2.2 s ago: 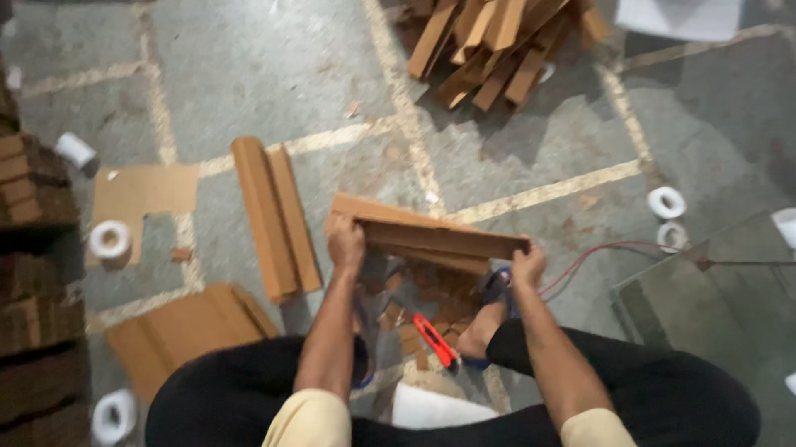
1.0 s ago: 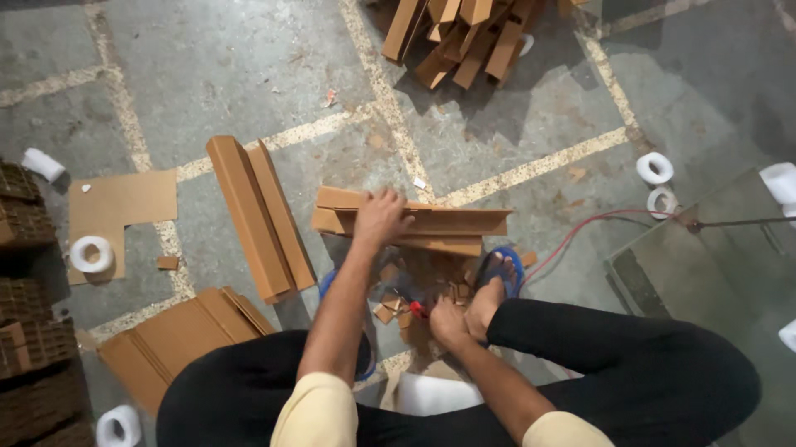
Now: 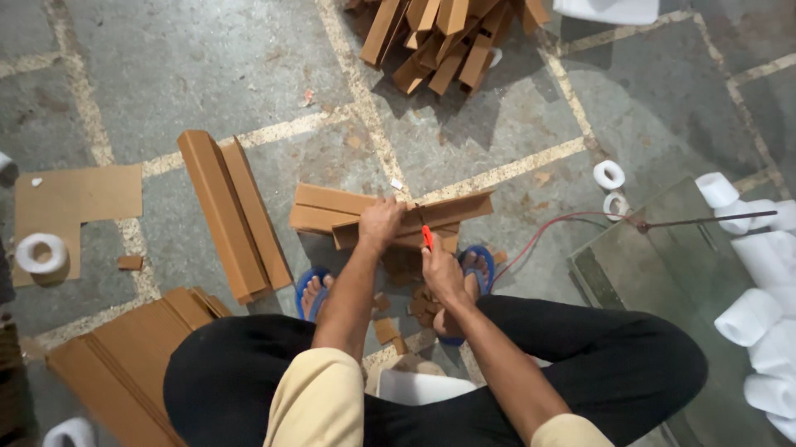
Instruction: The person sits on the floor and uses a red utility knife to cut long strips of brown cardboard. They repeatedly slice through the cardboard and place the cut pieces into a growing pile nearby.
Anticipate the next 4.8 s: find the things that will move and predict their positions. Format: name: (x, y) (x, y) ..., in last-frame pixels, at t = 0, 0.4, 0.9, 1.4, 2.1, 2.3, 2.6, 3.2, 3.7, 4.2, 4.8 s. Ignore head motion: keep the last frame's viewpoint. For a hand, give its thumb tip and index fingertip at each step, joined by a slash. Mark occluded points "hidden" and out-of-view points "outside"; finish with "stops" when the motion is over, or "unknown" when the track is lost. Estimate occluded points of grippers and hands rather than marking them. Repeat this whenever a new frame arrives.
red utility knife: (427, 236) (426, 240) (418, 222) (434, 235) (427, 228) (422, 225) (422, 289) (415, 322) stops
folded brown cardboard strip: (413, 219) (417, 221) (418, 220) (415, 221) (414, 229) (411, 227) (411, 230) (426, 225) (469, 157) (510, 183) (484, 190)
notched cardboard template strip: (413, 209) (415, 210) (417, 208) (417, 208) (419, 217) (415, 214) (418, 219) (431, 214) (445, 254) stops
left hand: (399, 213)/(400, 212) (402, 214)/(401, 214) (405, 220)/(404, 215) (405, 217)/(408, 210) (411, 223)/(413, 220) (410, 226)/(412, 221) (407, 223)/(411, 221) (404, 241)/(413, 218) (458, 193)/(451, 178) (505, 188)/(512, 187) (477, 190)/(482, 195)
right hand: (426, 250)/(433, 237) (424, 253)/(431, 241) (422, 239)/(426, 236) (432, 251)/(442, 243) (427, 236)/(434, 234) (425, 234)/(432, 232) (422, 297)/(429, 293) (430, 219)/(428, 215) (479, 171)/(476, 162) (520, 191)/(513, 191) (504, 197)/(495, 205)

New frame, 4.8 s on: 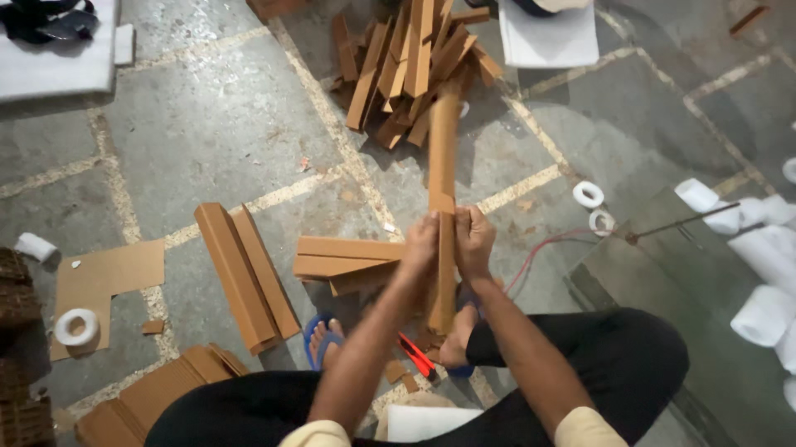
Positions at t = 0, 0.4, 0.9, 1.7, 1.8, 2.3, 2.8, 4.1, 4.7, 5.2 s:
red utility knife: (417, 355) (417, 355) (417, 355) (417, 355) (417, 355) (417, 355) (417, 355) (417, 355) (391, 343) (417, 296)
folded brown cardboard strip: (443, 211) (390, 176) (438, 75) hidden hidden hidden hidden hidden hidden hidden
notched cardboard template strip: (392, 276) (392, 276) (392, 276) (390, 279) (391, 271) (398, 252) (381, 256) (391, 239) stops
folded brown cardboard strip: hidden hidden (230, 271) (198, 243) (230, 199) (393, 246) (384, 254) stops
left hand: (438, 212)/(445, 217) (378, 192)/(373, 192) (343, 201)/(331, 195) (241, 272)/(220, 273) (259, 249)/(246, 236) (370, 249)/(362, 250) (317, 268)/(310, 260) (373, 252)/(375, 243) stops
right hand: (459, 214)/(455, 223) (426, 280)/(424, 260) (441, 146)/(463, 140) (436, 279)/(424, 263) (434, 276)/(422, 262) (431, 260)/(426, 251) (448, 248)/(457, 226) (462, 247)/(464, 244) (404, 351)/(410, 354) (422, 314)/(423, 294)

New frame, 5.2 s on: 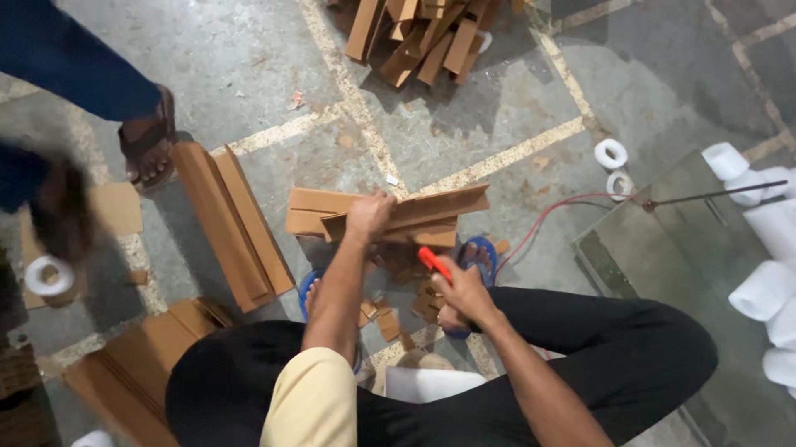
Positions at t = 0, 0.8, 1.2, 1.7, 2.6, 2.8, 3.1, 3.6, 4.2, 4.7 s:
red utility knife: (434, 263) (415, 231) (408, 216) (427, 226) (426, 250) (404, 285) (403, 306) stops
notched cardboard template strip: (405, 202) (390, 194) (387, 195) (393, 194) (400, 196) (418, 199) (446, 194) (421, 268) stops
folded brown cardboard strip: (405, 214) (395, 207) (393, 207) (396, 207) (398, 207) (410, 209) (433, 205) (439, 141) (540, 215) (469, 214)
left hand: (389, 206)/(390, 204) (389, 209)/(391, 207) (392, 210)/(391, 204) (400, 202)/(400, 198) (400, 204)/(400, 203) (396, 202)/(398, 197) (397, 226)/(402, 199) (410, 204)/(404, 178) (447, 181)/(446, 176) (441, 171)/(447, 177)
right hand: (436, 280)/(439, 258) (413, 244)/(423, 240) (409, 226)/(417, 224) (425, 240)/(435, 230) (466, 252)/(444, 248) (405, 301)/(403, 290) (418, 224)/(415, 204) (419, 164)/(414, 142) (461, 197)/(456, 184) (466, 183)/(461, 196)

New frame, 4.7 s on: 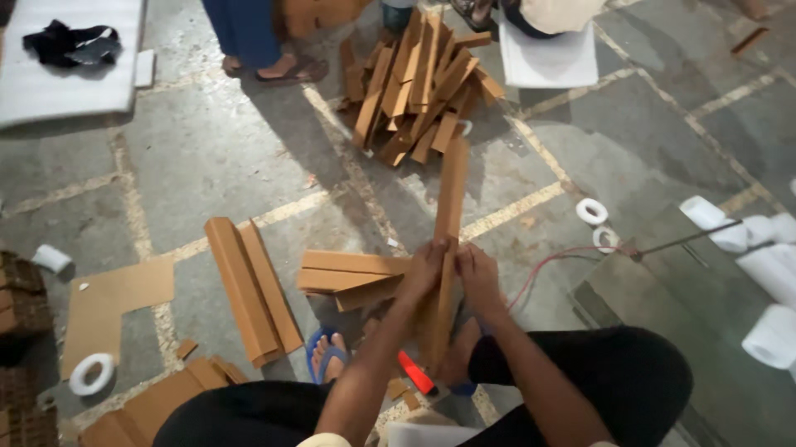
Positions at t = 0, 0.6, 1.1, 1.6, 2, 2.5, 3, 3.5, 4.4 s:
notched cardboard template strip: (398, 288) (398, 288) (398, 288) (394, 277) (511, 84) (426, 287) (392, 313) (399, 296) (406, 256)
folded brown cardboard strip: (445, 248) (405, 220) (441, 89) (454, 87) stops
folded brown cardboard strip: hidden hidden (239, 295) (235, 275) (229, 275) (377, 228) (383, 287) (401, 292) (406, 280)
left hand: (441, 239)/(448, 246) (401, 218)/(402, 224) (370, 233)/(361, 220) (265, 310)/(236, 321) (262, 298)/(228, 314) (351, 249)/(355, 242) (356, 270)/(350, 262) (335, 295)/(332, 283) (332, 279)/(326, 271)
right hand: (464, 248)/(461, 261) (425, 301)/(423, 278) (460, 138)/(475, 138) (434, 285)/(431, 271) (526, 151)/(523, 149) (464, 276)/(460, 265) (428, 291)/(424, 281) (429, 283)/(424, 275) (476, 273)/(478, 269)

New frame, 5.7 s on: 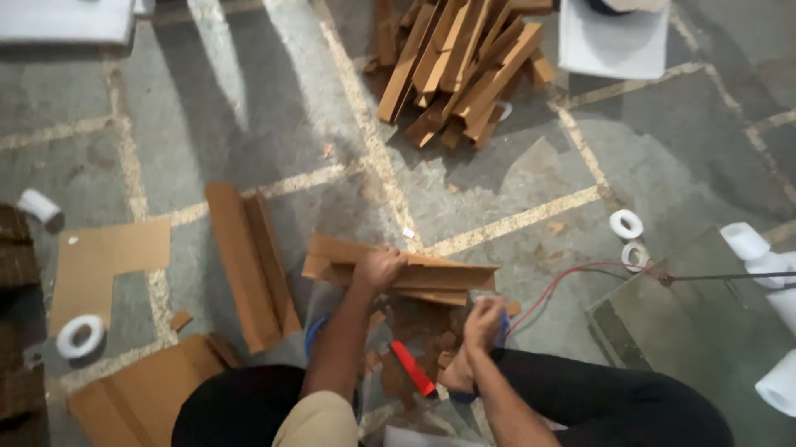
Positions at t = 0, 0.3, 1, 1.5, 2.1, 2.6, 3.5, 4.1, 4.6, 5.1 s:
red utility knife: (412, 368) (402, 359) (431, 356) (427, 287) (420, 287) (414, 272) (433, 283) (436, 290) (410, 375) (410, 375)
notched cardboard template strip: (413, 264) (411, 266) (417, 268) (404, 256) (405, 258) (403, 257) (403, 258) (410, 271) (423, 277) (436, 298)
folded brown cardboard strip: (413, 276) (412, 277) (417, 274) (411, 262) (414, 267) (411, 267) (411, 266) (414, 279) (427, 281) (411, 221)
left hand: (400, 267)/(399, 265) (398, 269)/(398, 268) (402, 265)/(408, 260) (399, 259)/(402, 256) (402, 260)/(406, 257) (401, 266)/(400, 266) (407, 260)/(408, 261) (410, 269)/(412, 267) (412, 293)/(416, 265) (406, 281)/(410, 262)
right hand: (477, 292)/(489, 292) (412, 382)/(417, 375) (449, 371)/(447, 347) (430, 305)/(442, 295) (421, 303)/(432, 295) (418, 284)/(423, 278) (432, 301)/(440, 308) (434, 306)/(442, 306) (434, 311)/(439, 293) (434, 228)/(430, 216)

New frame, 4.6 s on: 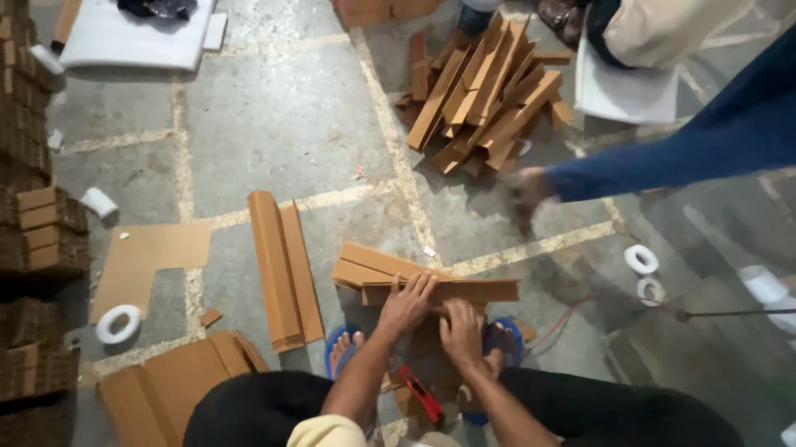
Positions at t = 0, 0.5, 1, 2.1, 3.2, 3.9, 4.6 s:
notched cardboard template strip: (440, 283) (452, 303) (452, 303) (452, 303) (423, 297) (435, 306) (429, 297)
folded brown cardboard strip: (440, 292) (427, 234) (517, 240) (459, 240) (518, 62) (518, 62) hidden
folded brown cardboard strip: hidden hidden hidden (269, 288) (249, 265) (375, 210) (420, 285)
left hand: (424, 304)/(429, 277) (419, 292)/(424, 274) (497, 254)/(491, 252) (449, 239)/(446, 238) (284, 291)/(243, 290) (348, 249)/(336, 236) (318, 286)/(307, 275)
right hand: (445, 323)/(450, 305) (449, 241)/(445, 230) (505, 260)/(505, 252) (450, 345)/(451, 325) (446, 300)/(447, 277) (480, 302)/(471, 287) (449, 281)/(448, 274)

